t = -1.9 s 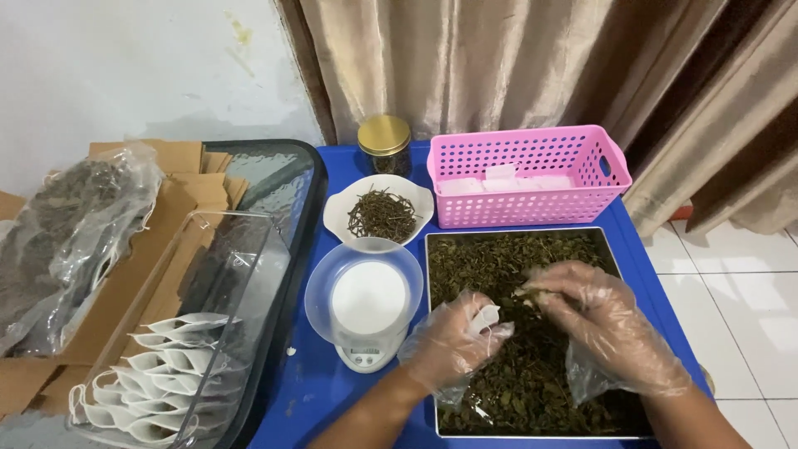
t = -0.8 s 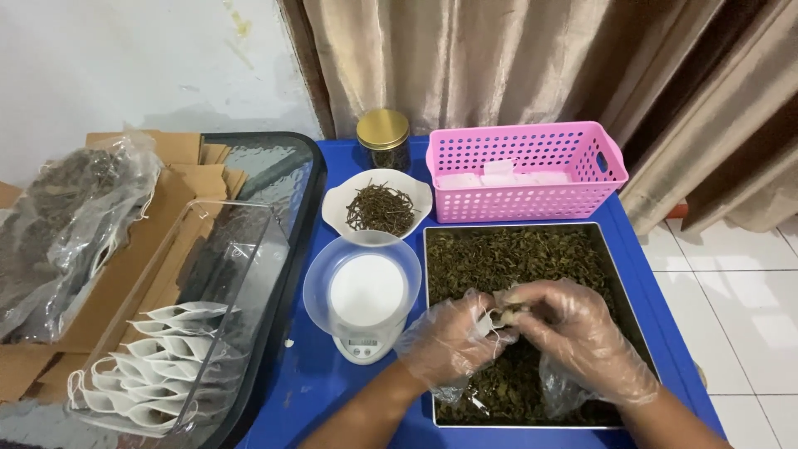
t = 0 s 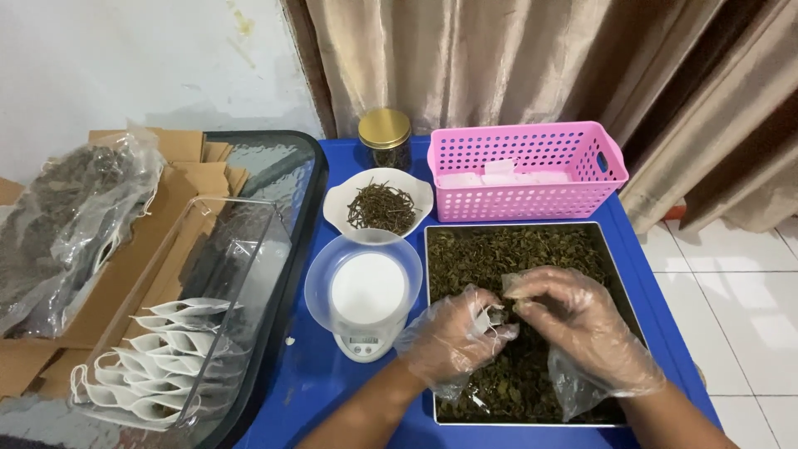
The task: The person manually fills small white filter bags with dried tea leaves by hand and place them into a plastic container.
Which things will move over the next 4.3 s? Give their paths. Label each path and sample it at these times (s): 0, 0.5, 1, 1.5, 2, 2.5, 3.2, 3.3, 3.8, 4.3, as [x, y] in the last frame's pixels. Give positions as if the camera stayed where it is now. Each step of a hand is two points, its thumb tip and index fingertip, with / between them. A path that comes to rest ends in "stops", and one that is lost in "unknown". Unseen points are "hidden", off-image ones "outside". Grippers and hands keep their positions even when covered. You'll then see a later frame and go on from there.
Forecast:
small white filter bag: [484, 322] [490, 321] [493, 323] [492, 325] [488, 325] [485, 326] [497, 299] [501, 297] [499, 295] [497, 286]
left hand: [512, 333]/[501, 309] [512, 336]/[517, 316] [515, 338]/[518, 307] [512, 339]/[503, 319] [514, 336]/[518, 314] [501, 340]/[508, 310] [486, 290]/[485, 294] [489, 293]/[481, 288] [489, 290]/[486, 295] [476, 284]/[476, 288]
right hand: [521, 309]/[507, 296] [517, 315]/[499, 302] [517, 317]/[499, 298] [518, 313]/[505, 309] [520, 319]/[503, 323] [503, 333]/[490, 319] [521, 303]/[516, 292] [528, 300]/[523, 287] [523, 304]/[515, 291] [501, 356]/[483, 312]

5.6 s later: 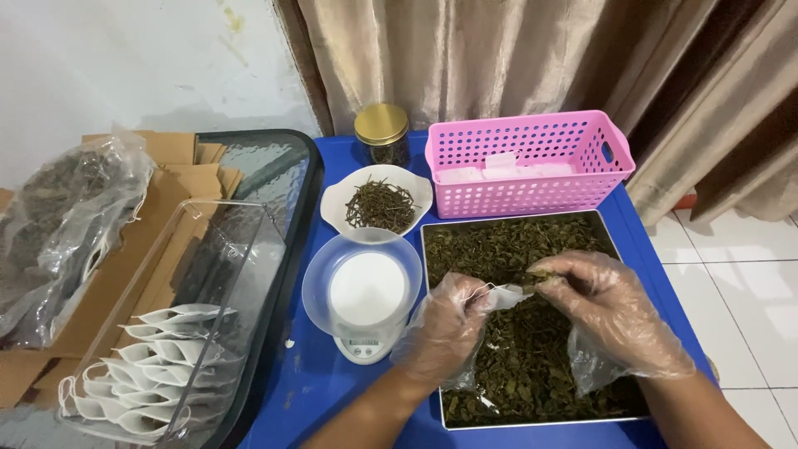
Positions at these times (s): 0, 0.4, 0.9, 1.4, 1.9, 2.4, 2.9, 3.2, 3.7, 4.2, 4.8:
small white filter bag: [501, 298] [499, 301] [499, 303] [499, 302] [501, 303] [499, 297] [502, 297] [496, 299] [490, 308] [496, 315] [486, 315]
pinch of dried tea leaves: [534, 279] [529, 282] [520, 292] [518, 295] [517, 291] hidden hidden hidden hidden hidden hidden
left hand: [491, 293]/[489, 301] [494, 295]/[490, 297] [482, 306]/[491, 301] [494, 295]/[493, 297] [489, 299]/[489, 295] [487, 302]/[489, 297] [488, 290]/[489, 294] [493, 300]/[488, 284] [509, 311]/[503, 283] [497, 318]/[501, 300] [505, 319]/[504, 300]
right hand: [540, 287]/[528, 271] [537, 289]/[524, 272] [527, 299]/[516, 282] [532, 298]/[514, 287] [525, 301]/[518, 285] [524, 303]/[510, 275] [521, 301]/[513, 286] [519, 305]/[509, 287] [529, 298]/[522, 290] [531, 287]/[526, 281] [508, 321]/[504, 314]

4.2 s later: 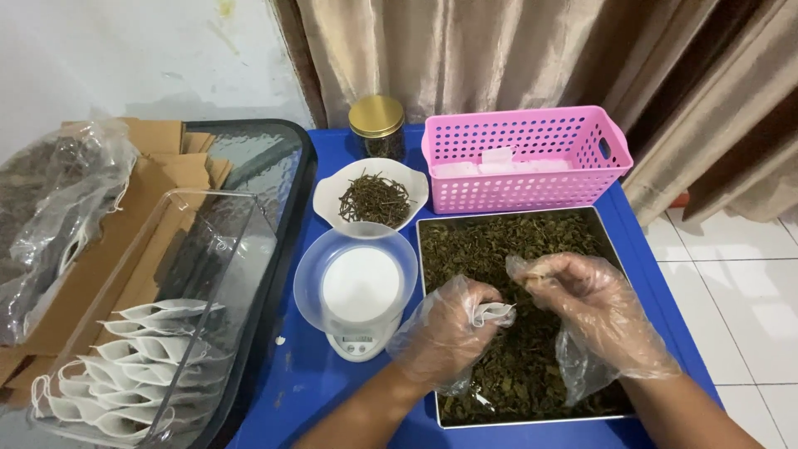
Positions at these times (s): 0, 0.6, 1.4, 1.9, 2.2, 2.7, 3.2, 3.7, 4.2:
left hand: [495, 318]/[499, 299] [503, 318]/[502, 299] [510, 319]/[500, 314] [514, 315]/[498, 329] [511, 317]/[502, 308] [505, 322]/[501, 315] [520, 327]/[508, 327] [519, 323]/[512, 322] [521, 319]/[500, 319]
right hand: [531, 286]/[525, 280] [508, 321]/[504, 313] [510, 309]/[503, 307] [527, 292]/[524, 311] [527, 298]/[517, 304] [518, 300]/[521, 318] [515, 298]/[511, 313] [512, 308]/[499, 303] [520, 310]/[512, 303]

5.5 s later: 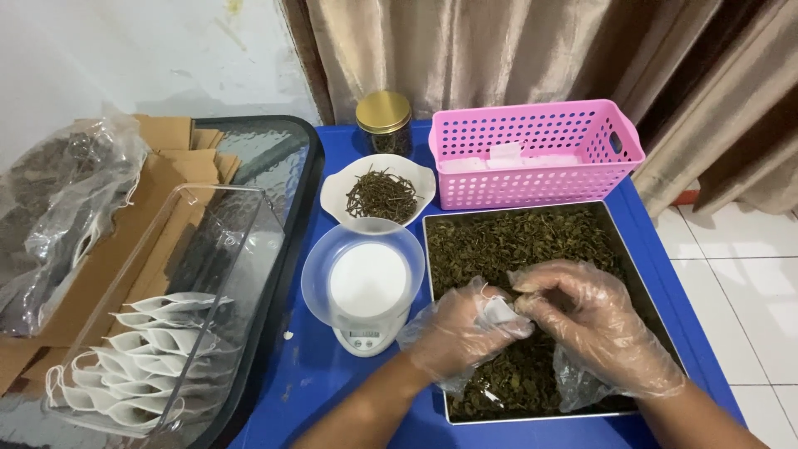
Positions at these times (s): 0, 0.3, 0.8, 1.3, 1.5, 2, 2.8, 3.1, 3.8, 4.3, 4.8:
small white filter bag: [499, 313] [497, 315] [498, 313] [494, 313] [493, 313] [495, 312] [494, 303] [506, 289] [501, 289] [503, 290] [499, 299]
left hand: [529, 329]/[513, 324] [531, 325]/[519, 326] [525, 320]/[513, 323] [520, 318]/[513, 320] [515, 316]/[516, 316] [517, 317]/[517, 302] [516, 307]/[503, 279] [494, 284]/[491, 282] [486, 280]/[489, 283] [488, 281]/[492, 283] [490, 294]/[496, 295]
right hand: [521, 307]/[517, 290] [519, 309]/[513, 288] [526, 305]/[509, 287] [515, 312]/[511, 302] [517, 313]/[507, 312] [521, 313]/[513, 301] [516, 306]/[506, 298] [533, 291]/[524, 278] [523, 308]/[510, 292] [519, 305]/[503, 284] [507, 321]/[497, 297]

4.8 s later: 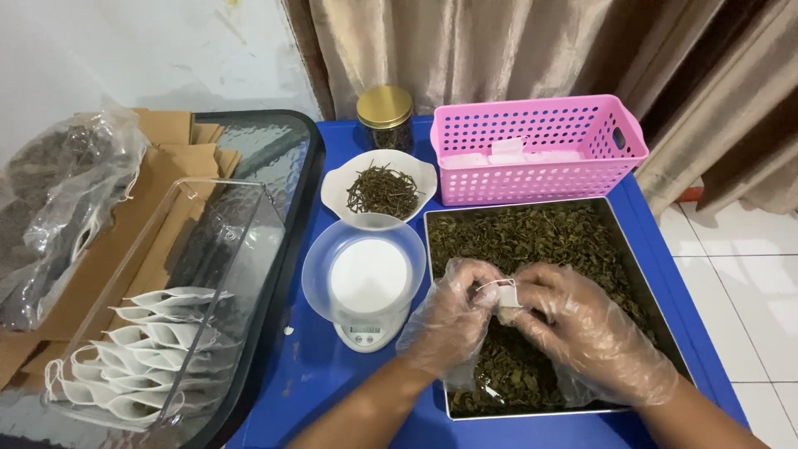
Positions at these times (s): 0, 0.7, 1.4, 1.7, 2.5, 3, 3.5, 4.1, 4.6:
small white filter bag: [501, 294] [504, 293] [482, 273] [485, 274] [503, 285] stops
pinch of dried tea leaves: hidden hidden hidden hidden [548, 260] [536, 268] stops
left hand: [491, 289]/[498, 291] [506, 290]/[506, 283] [496, 284]/[484, 260] [499, 287]/[488, 259] [499, 301]/[503, 271] [503, 301]/[512, 288] [500, 306]/[513, 292] [508, 305]/[506, 275] [502, 305]/[499, 271]
right hand: [508, 317]/[498, 293] [522, 283]/[528, 288] [526, 323]/[506, 304] [537, 315]/[540, 339] [557, 273]/[547, 255] [545, 281]/[534, 267] [543, 285]/[528, 269] [541, 290]/[532, 272] [544, 281]/[534, 263]

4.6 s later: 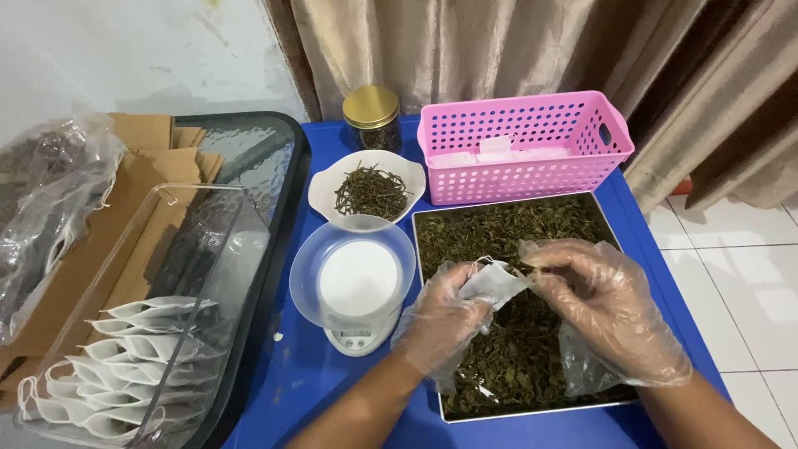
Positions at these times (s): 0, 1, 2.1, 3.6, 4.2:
small white filter bag: [494, 286] [490, 286] [492, 301] [473, 270] [475, 271]
left hand: [493, 305]/[490, 270] [496, 290]/[499, 268] [501, 309]/[513, 286] [482, 294]/[482, 261] [486, 295]/[485, 259]
right hand: [533, 280]/[522, 262] [519, 296]/[502, 280] [503, 318]/[494, 309] [523, 327]/[501, 314] [498, 371]/[493, 343]

